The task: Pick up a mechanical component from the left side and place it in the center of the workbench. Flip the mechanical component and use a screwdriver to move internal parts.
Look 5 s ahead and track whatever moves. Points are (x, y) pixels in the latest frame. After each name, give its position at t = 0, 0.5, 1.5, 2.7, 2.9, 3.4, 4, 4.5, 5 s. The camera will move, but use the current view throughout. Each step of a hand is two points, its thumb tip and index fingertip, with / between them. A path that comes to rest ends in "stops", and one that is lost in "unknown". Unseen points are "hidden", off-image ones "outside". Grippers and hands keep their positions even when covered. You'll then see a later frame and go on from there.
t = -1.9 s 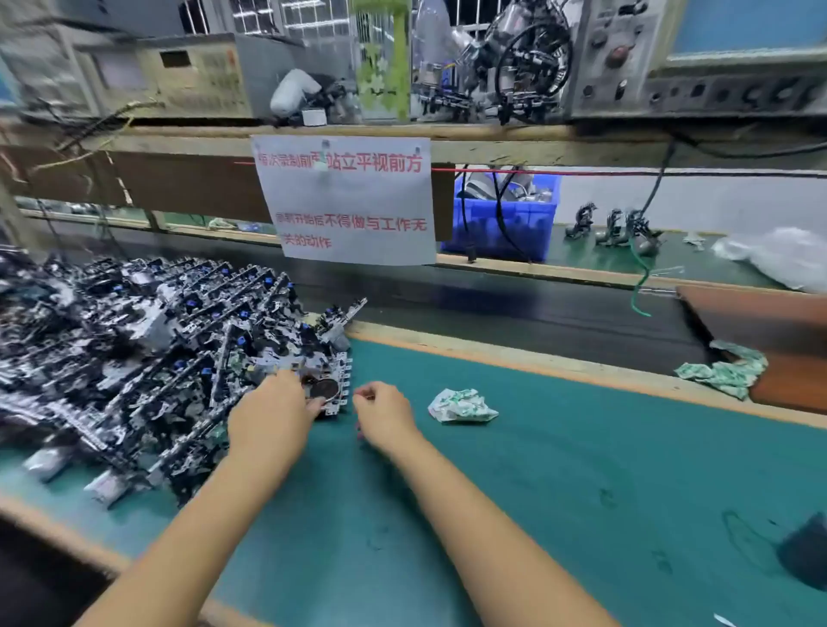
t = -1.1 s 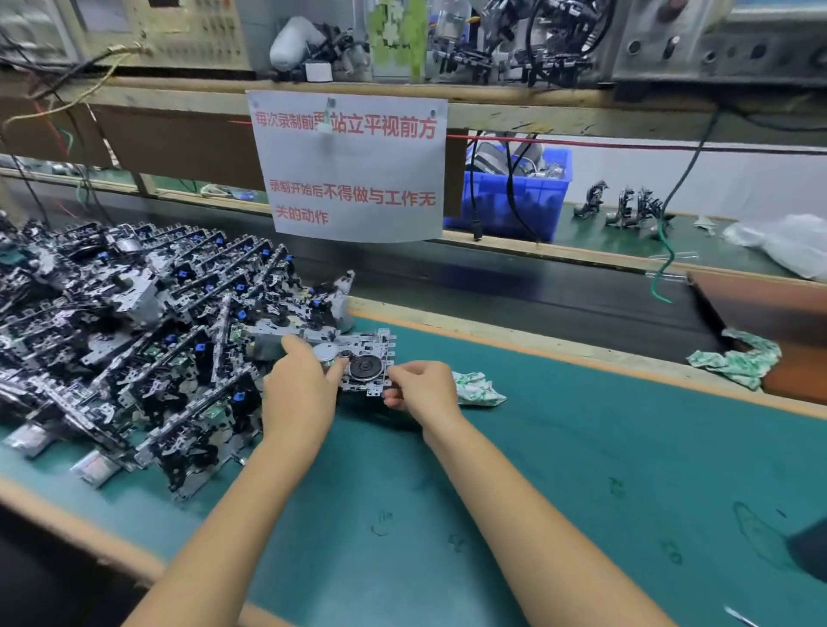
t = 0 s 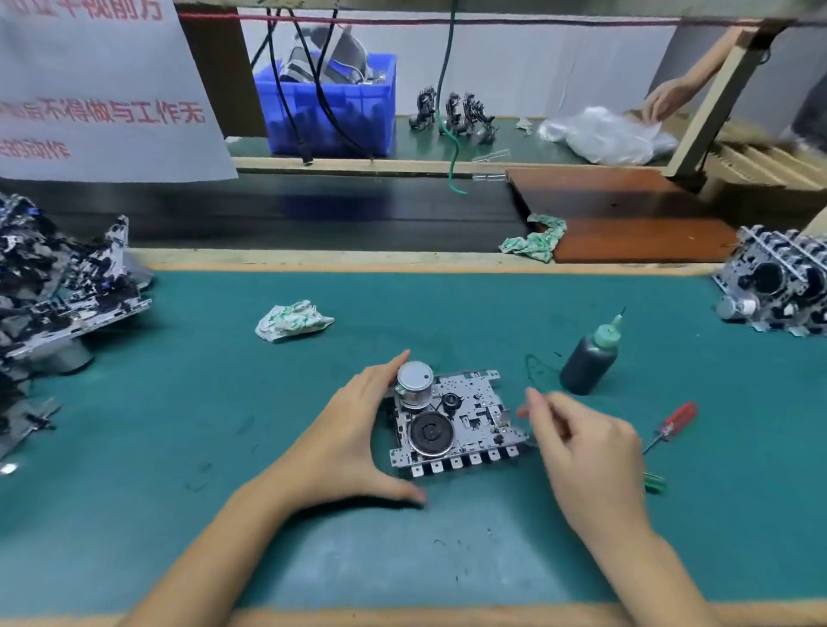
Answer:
metal cassette mechanism: (452, 420) (450, 423) (449, 427) (417, 409) (419, 416) (425, 384) (425, 387) (427, 385) (432, 387)
green-handled screwdriver: (650, 482) (650, 482) (650, 482) (650, 482) (650, 482) hidden hidden (542, 450) (561, 454)
left hand: (432, 502)/(418, 354) (424, 477)/(424, 368) (440, 498)/(421, 373) (388, 338)/(471, 369) (384, 339)/(466, 378) (385, 322)/(461, 358) (397, 330)/(466, 364) (403, 328)/(468, 363) (405, 329)/(466, 362)
right hand: (526, 393)/(535, 432) (514, 403)/(543, 445) (534, 399)/(540, 427) (435, 441)/(431, 464) (520, 446)/(519, 422) (488, 340)/(478, 356) (457, 389)/(483, 436) (462, 391)/(493, 434) (461, 392)/(513, 429)

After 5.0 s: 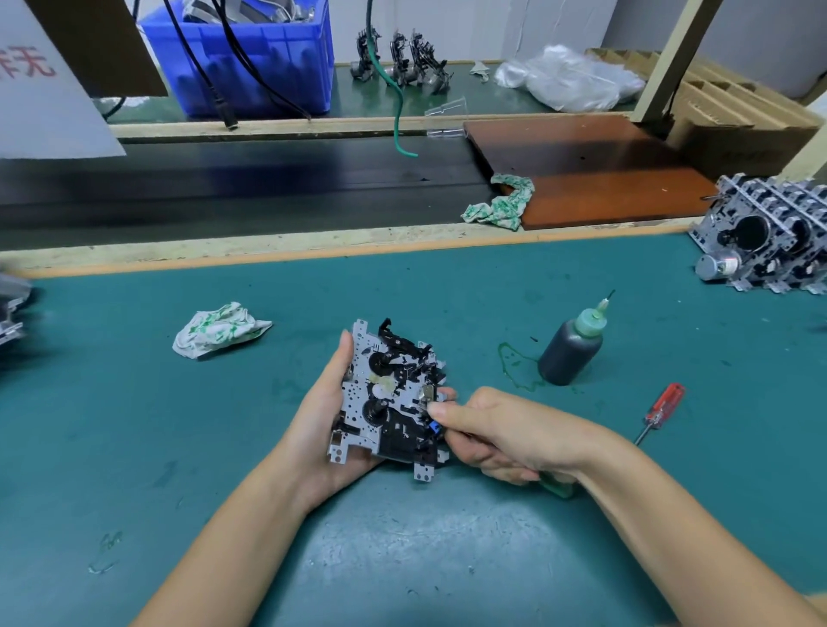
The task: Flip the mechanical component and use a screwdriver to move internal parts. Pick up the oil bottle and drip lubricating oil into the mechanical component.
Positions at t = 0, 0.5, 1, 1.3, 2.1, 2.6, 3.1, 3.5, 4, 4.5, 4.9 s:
metal cassette mechanism: (390, 399) (388, 398) (380, 398) (378, 399) (385, 410) (384, 410) (382, 410) (382, 410) (386, 408) (392, 450) (395, 442)
green-handled screwdriver: (545, 480) (541, 490) (410, 367) stops
dark oil bottle with green nozzle: (572, 346) (572, 346) (572, 346) (577, 339) (528, 337) (523, 345) (522, 345) (531, 338) (524, 333) stops
left hand: (352, 333)/(429, 366) (343, 333)/(429, 362) (307, 338)/(421, 367) (335, 343)/(421, 368) (354, 345)/(436, 379) (353, 344)/(437, 377) (353, 344)/(437, 377) (353, 344)/(436, 379) (325, 330)/(436, 377) (399, 360)/(439, 421) (331, 365)/(294, 436)
right hand: (425, 404)/(487, 447) (424, 396)/(476, 461) (490, 339)/(478, 319) (532, 341)/(594, 302) (548, 304)/(527, 333) (521, 314)/(526, 350) (521, 315)/(521, 349) (514, 306)/(518, 332) (494, 344)/(520, 309) (448, 502)/(459, 403) (435, 493)/(485, 459)

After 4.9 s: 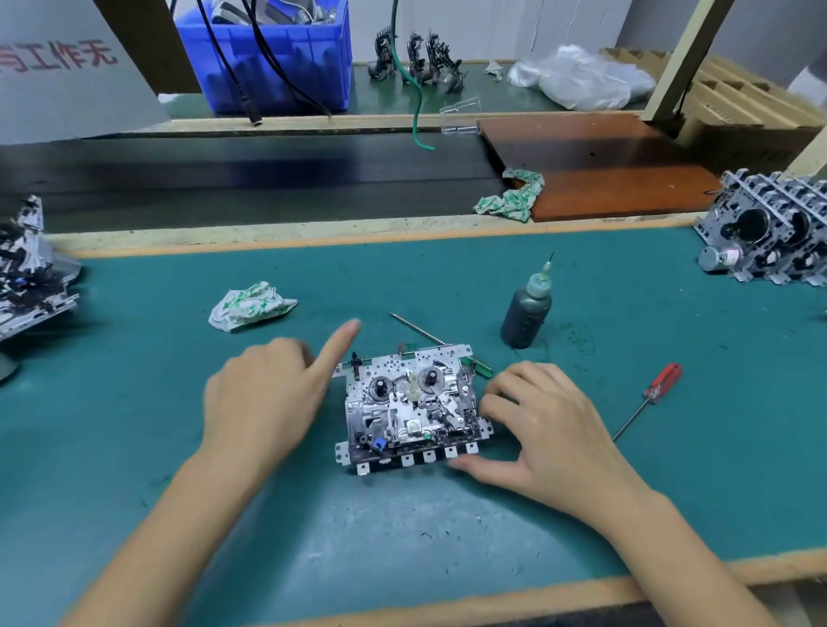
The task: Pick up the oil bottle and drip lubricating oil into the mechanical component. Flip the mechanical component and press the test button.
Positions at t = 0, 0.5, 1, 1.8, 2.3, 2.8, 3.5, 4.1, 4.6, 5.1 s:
metal cassette mechanism: (412, 407) (417, 405) (422, 400) (429, 402) (429, 401) (432, 416) (431, 407) (431, 408) (419, 407) (410, 427)
left hand: (360, 330)/(321, 399) (416, 458)/(338, 479) (423, 451)/(338, 467) (405, 455)/(338, 473) (424, 455)/(348, 470) (422, 492)/(361, 482) (433, 468)/(348, 476) (439, 497)/(350, 473) (400, 436)/(336, 453) (351, 376)/(315, 431)
right hand: (448, 451)/(494, 425) (446, 453)/(501, 432) (450, 460)/(506, 429) (464, 454)/(516, 430) (454, 462)/(512, 435) (462, 463)/(522, 444) (461, 460)/(518, 447) (456, 468)/(516, 445) (464, 427)/(514, 451) (464, 400)/(495, 452)

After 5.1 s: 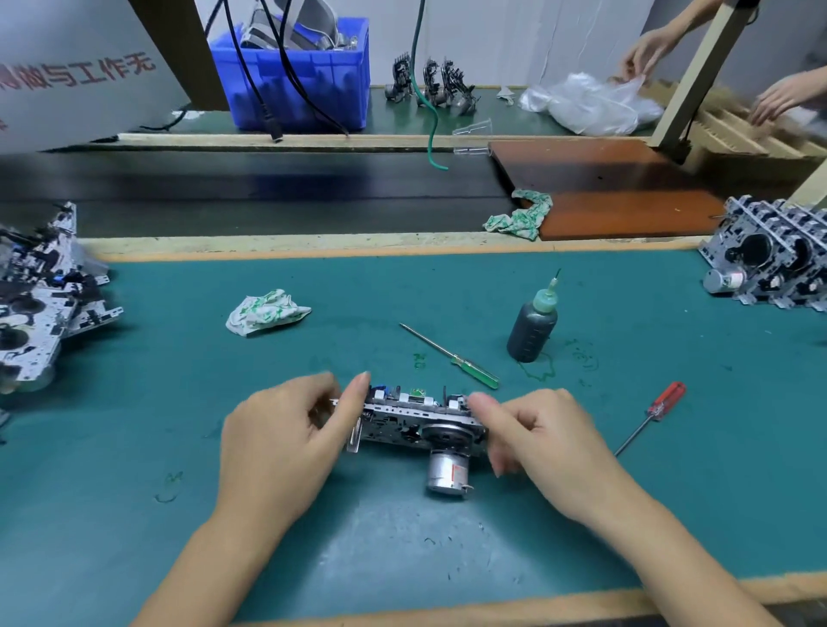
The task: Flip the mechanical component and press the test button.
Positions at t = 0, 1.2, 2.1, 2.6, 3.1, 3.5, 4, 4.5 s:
metal cassette mechanism: (416, 430) (435, 427) (434, 428) (432, 430) (436, 424) (424, 430) (669, 407) outside
left hand: (362, 378)/(325, 430) (452, 400)/(455, 407) (452, 396)/(457, 374) (453, 398)/(459, 390) (461, 404)/(454, 391) (403, 407)/(406, 400) (664, 352)/(647, 347) outside
right hand: (469, 405)/(498, 460) (442, 451)/(438, 401) (429, 446)/(437, 404) (434, 444)/(436, 408) (471, 443)/(499, 443) (435, 416)/(479, 410) (695, 384)/(743, 421) outside

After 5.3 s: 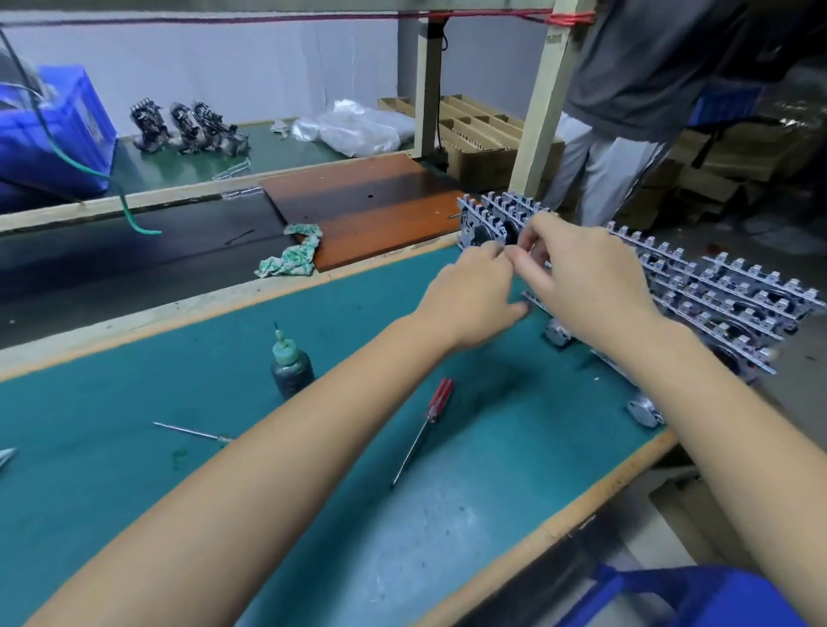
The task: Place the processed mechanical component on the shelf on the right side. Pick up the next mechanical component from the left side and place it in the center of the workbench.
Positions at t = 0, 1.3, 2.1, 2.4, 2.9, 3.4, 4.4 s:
metal cassette mechanism: hidden hidden outside (109, 560) (114, 573) (125, 570) (73, 593)
left hand: (527, 297)/(515, 256) outside (66, 538)/(55, 542) (147, 584)/(164, 577) outside/(134, 473) outside/(119, 457) outside/(117, 462)
right hand: (506, 245)/(521, 248) outside (195, 482)/(152, 493) (259, 471)/(227, 472) (260, 453)/(242, 461) (264, 447)/(252, 448) (233, 579)/(192, 462)

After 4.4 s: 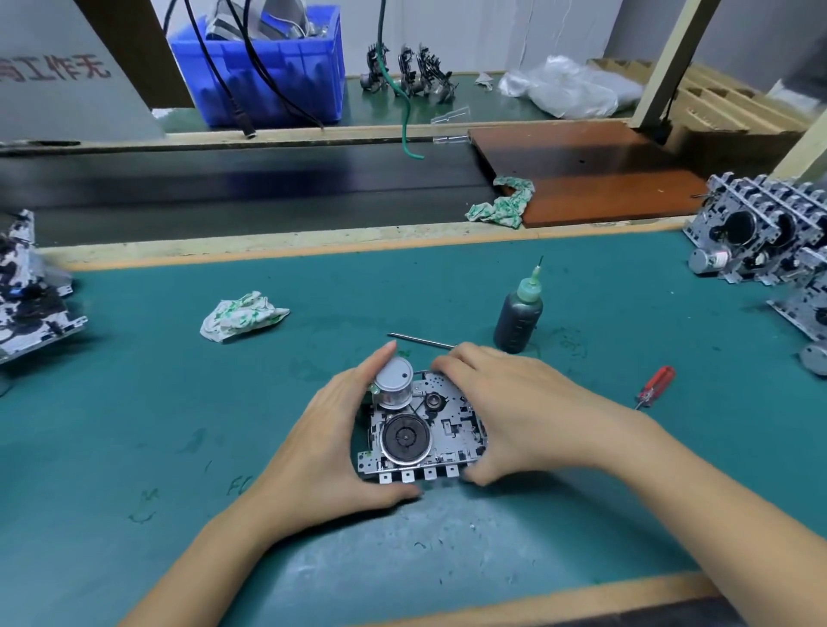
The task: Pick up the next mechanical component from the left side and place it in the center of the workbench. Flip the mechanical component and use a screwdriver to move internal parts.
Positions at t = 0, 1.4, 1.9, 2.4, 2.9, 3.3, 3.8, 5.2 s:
metal cassette mechanism: (424, 424) (330, 345) (377, 372) stops
green-handled screwdriver: (429, 343) (413, 342) (483, 411) (471, 414) (513, 435) (502, 407) (498, 426) (521, 432)
left hand: (426, 498)/(403, 339) (315, 306)/(375, 303) (326, 312)/(420, 338) (343, 320)/(421, 341) (346, 318)/(419, 341) (347, 319)/(417, 338) (347, 318)/(420, 340) (341, 323)/(417, 342)
right hand: (451, 471)/(425, 362) (416, 335)/(427, 339) (422, 375)/(436, 414) (418, 375)/(442, 417) (420, 372)/(458, 419) (430, 359)/(453, 405) (417, 377)/(449, 416) (414, 371)/(476, 408)

